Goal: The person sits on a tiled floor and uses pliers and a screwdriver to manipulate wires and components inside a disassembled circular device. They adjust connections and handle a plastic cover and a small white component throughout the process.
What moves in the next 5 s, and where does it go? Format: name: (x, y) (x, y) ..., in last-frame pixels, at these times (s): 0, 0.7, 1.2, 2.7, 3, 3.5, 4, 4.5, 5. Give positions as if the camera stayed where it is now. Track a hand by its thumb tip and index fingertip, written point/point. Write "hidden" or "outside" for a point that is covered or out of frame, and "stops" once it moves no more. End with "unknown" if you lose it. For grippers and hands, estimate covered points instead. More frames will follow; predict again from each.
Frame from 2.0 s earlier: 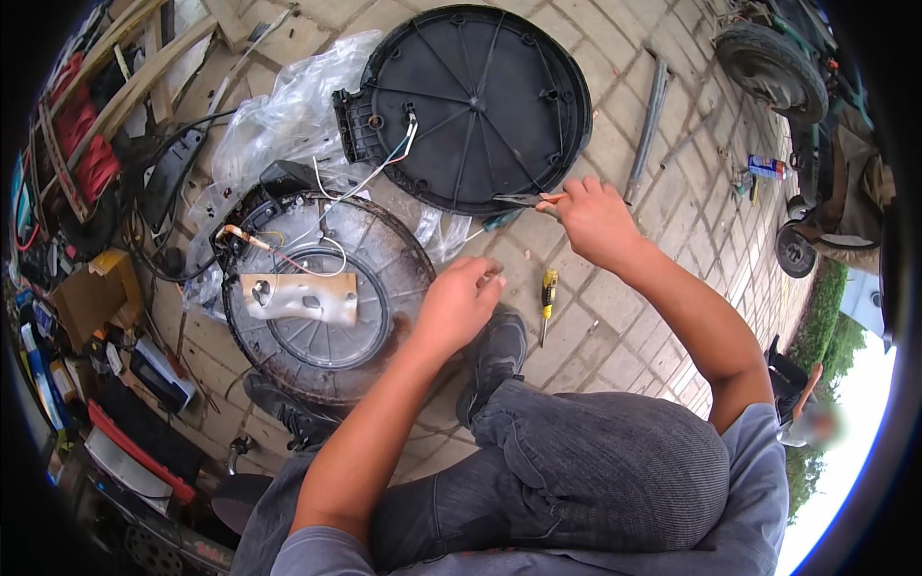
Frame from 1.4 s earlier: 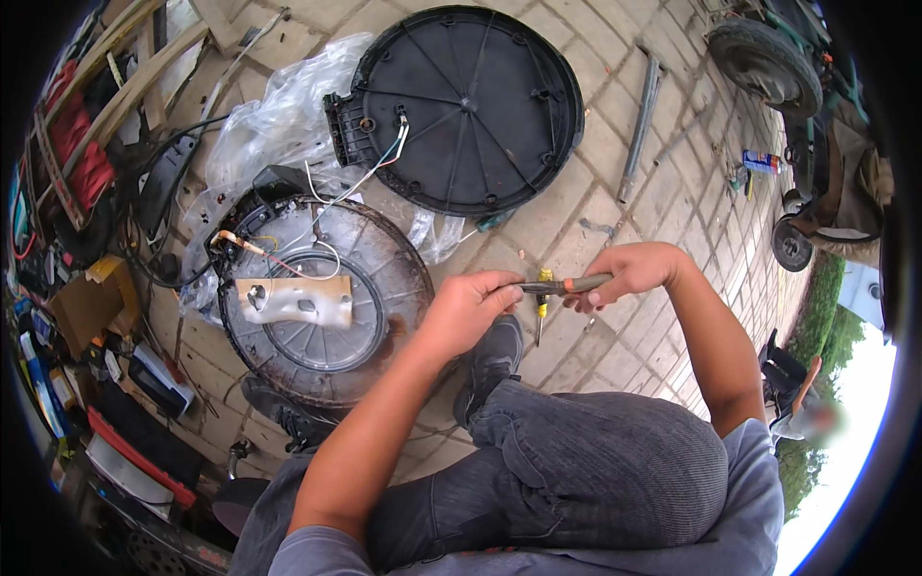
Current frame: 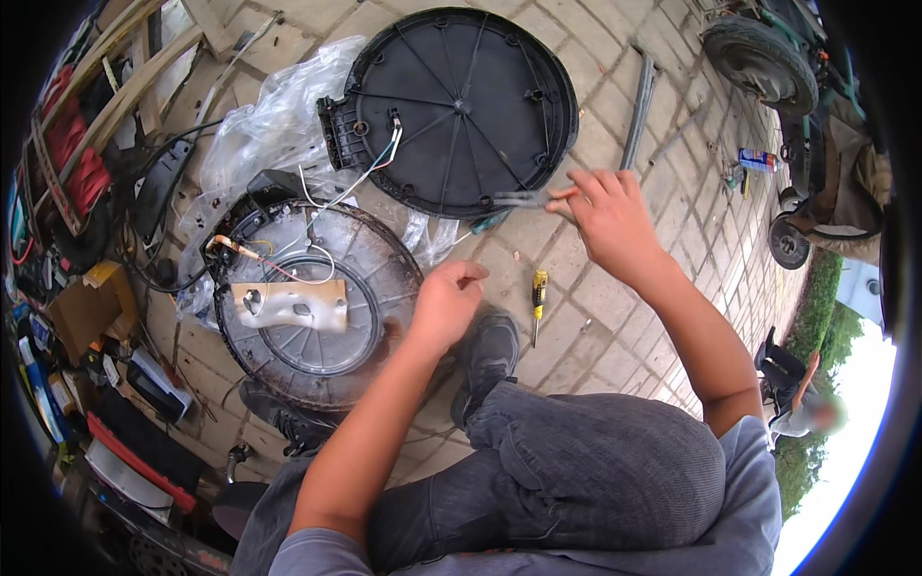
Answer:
needle-nose pliers with orange handles: (539, 199) (524, 173) (522, 258) (476, 190) (516, 247) (460, 182) (454, 184) stops
left hand: (479, 284)/(477, 272) (496, 291)/(487, 274) (475, 255)/(483, 264) (436, 242)/(445, 238) (468, 265)/(478, 266) (491, 293)/(473, 264) (494, 293)/(478, 265) (495, 291)/(479, 265) (495, 282)/(484, 264)
right hand: (582, 216)/(574, 203) (544, 185)/(553, 178) (563, 264)/(545, 249) (504, 203)/(498, 191) (554, 237)/(547, 227) (485, 193)/(498, 182) (480, 195)/(491, 178) (491, 204)/(497, 194) (480, 201)/(494, 193)

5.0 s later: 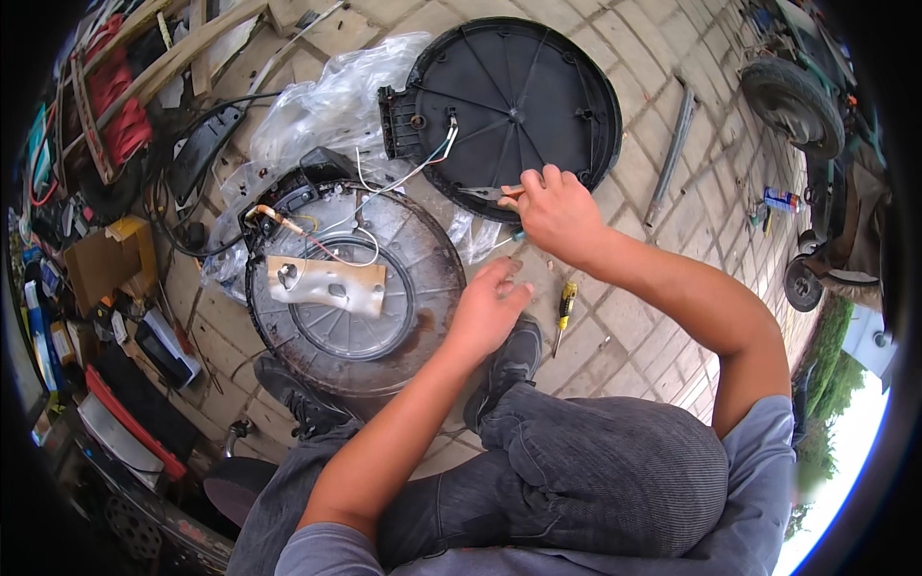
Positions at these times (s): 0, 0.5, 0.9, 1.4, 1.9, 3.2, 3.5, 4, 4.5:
needle-nose pliers with orange handles: (500, 194) (500, 189) (503, 194) (562, 268) (482, 209) (477, 220) (475, 199) (465, 197) (458, 204)
left hand: (529, 288)/(519, 269) (527, 282)/(516, 262) (524, 271)/(519, 263) (505, 265)/(517, 257) (521, 324)/(523, 297) (520, 322)/(512, 312) (507, 294)/(499, 287) (497, 282)/(484, 284) (441, 229)/(441, 246)
right hand: (523, 208)/(537, 202) (524, 202)/(533, 195) (523, 224)/(534, 229) (588, 284)/(578, 296) (516, 232)/(500, 212) (501, 245)/(501, 234) (499, 227)/(500, 214) (484, 231)/(489, 215) (472, 251)/(476, 227)

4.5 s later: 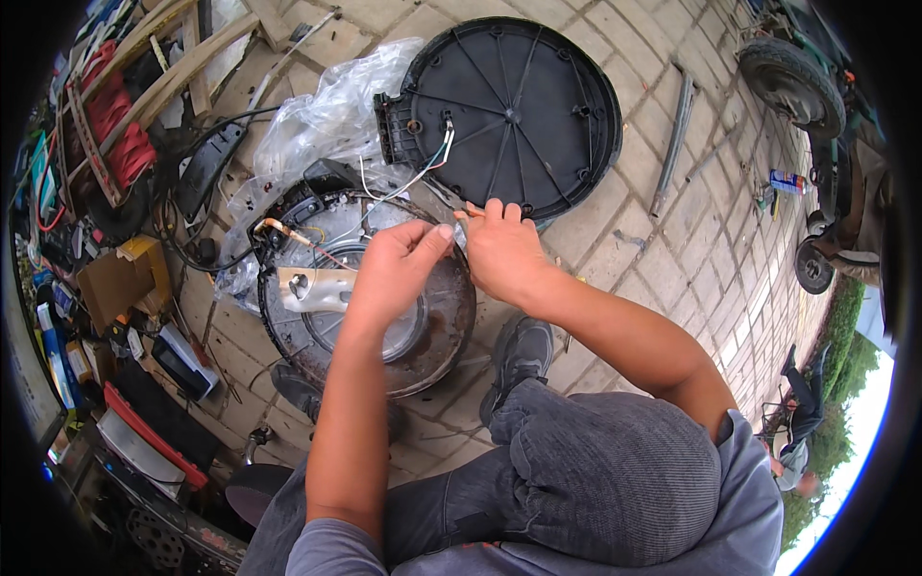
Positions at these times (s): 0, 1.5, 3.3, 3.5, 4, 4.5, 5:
needle-nose pliers with orange handles: (461, 206) (458, 108) (488, 24) (466, 99) (445, 104) (439, 95) (442, 82)
left hand: (445, 232)/(446, 249) (462, 175)/(427, 174) (412, 98)/(396, 91) (406, 102)/(393, 89) (388, 107)/(381, 86) (397, 108)/(390, 87) (391, 119)/(377, 95)
right hand: (478, 251)/(481, 228) (482, 139)/(481, 125) (491, 49)/(478, 54) (491, 132)/(490, 140) (480, 133)/(484, 141) (464, 112)/(483, 128) (460, 100)/(455, 94)

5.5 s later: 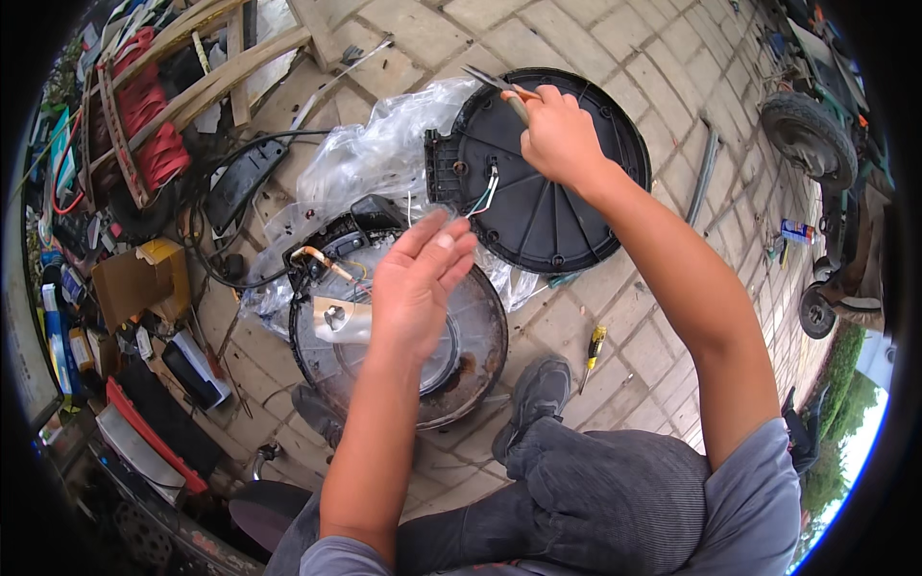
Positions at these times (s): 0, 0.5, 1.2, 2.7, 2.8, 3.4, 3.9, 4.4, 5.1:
needle-nose pliers with orange handles: (509, 89) (483, 148) (472, 129) (492, 82) (505, 104) (468, 178) (512, 54) (527, 77) (549, 201)
left hand: (440, 233)/(437, 214) (474, 265)/(458, 234) (452, 274)/(449, 252) (444, 270)/(455, 256) (443, 269)/(454, 255) unknown
right hand: (528, 134)/(509, 106) (506, 173)/(500, 161) (491, 139)/(501, 128) (528, 115)/(516, 97) (535, 130)/(524, 115) (490, 181)/(501, 168) (541, 94)/(514, 66) (560, 117)/(541, 92) (586, 231)/(576, 216)

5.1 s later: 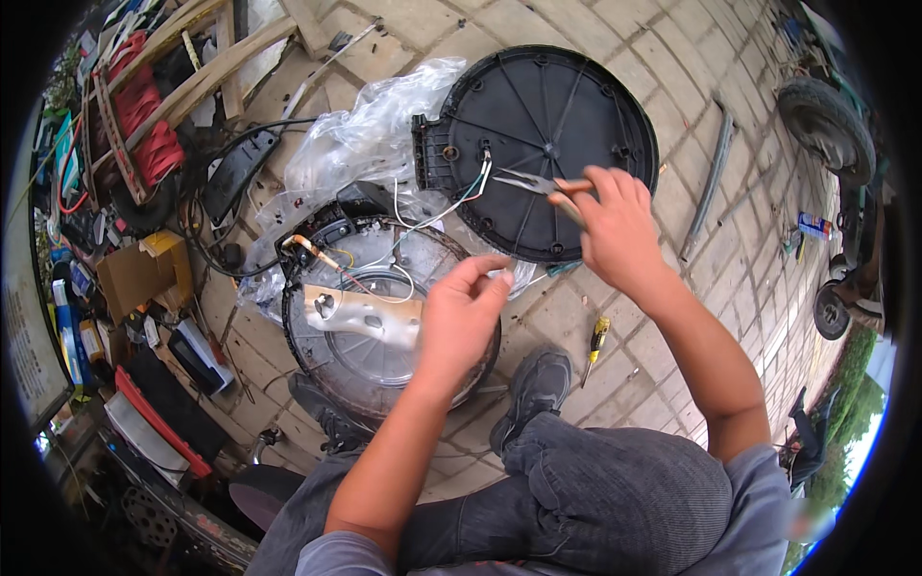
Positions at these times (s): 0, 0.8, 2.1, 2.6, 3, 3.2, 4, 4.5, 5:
needle-nose pliers with orange handles: (549, 186) (495, 154) (575, 264) (510, 205) (505, 205) (506, 208) (512, 207) (507, 209) (498, 201)
left hand: (506, 279)/(503, 264) (516, 299)/(509, 271) (535, 314)/(526, 310) (547, 323)/(545, 303) (544, 321)/(541, 301) (538, 315)/(533, 295) (534, 313)/(529, 295) (534, 311)/(529, 296) (527, 309)/(524, 294)
right hand: (589, 218)/(578, 202) (521, 167)/(535, 162) (614, 306)/(584, 288) (530, 226)/(545, 220) (522, 226)/(534, 214) (522, 224)/(532, 209) (531, 227)/(538, 211) (547, 236)/(542, 215) (539, 222)/(535, 210)

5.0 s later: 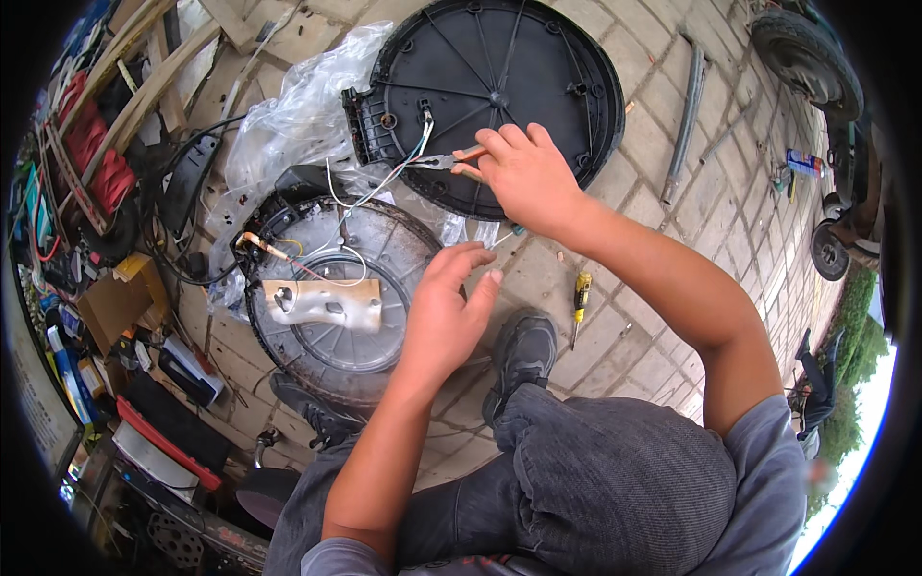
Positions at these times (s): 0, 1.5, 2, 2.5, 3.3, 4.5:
needle-nose pliers with orange handles: (449, 161) (459, 168) (561, 260) (475, 169) (461, 164) (506, 101)
left hand: (491, 274)/(487, 257) (489, 270)/(486, 254) (502, 287)/(501, 266) (529, 330)/(519, 284) unknown
right hand: (496, 178)/(491, 166) (492, 191)/(498, 182) (617, 276)/(570, 262) (515, 200)/(512, 183) (501, 193)/(495, 178) (549, 137)/(546, 123)

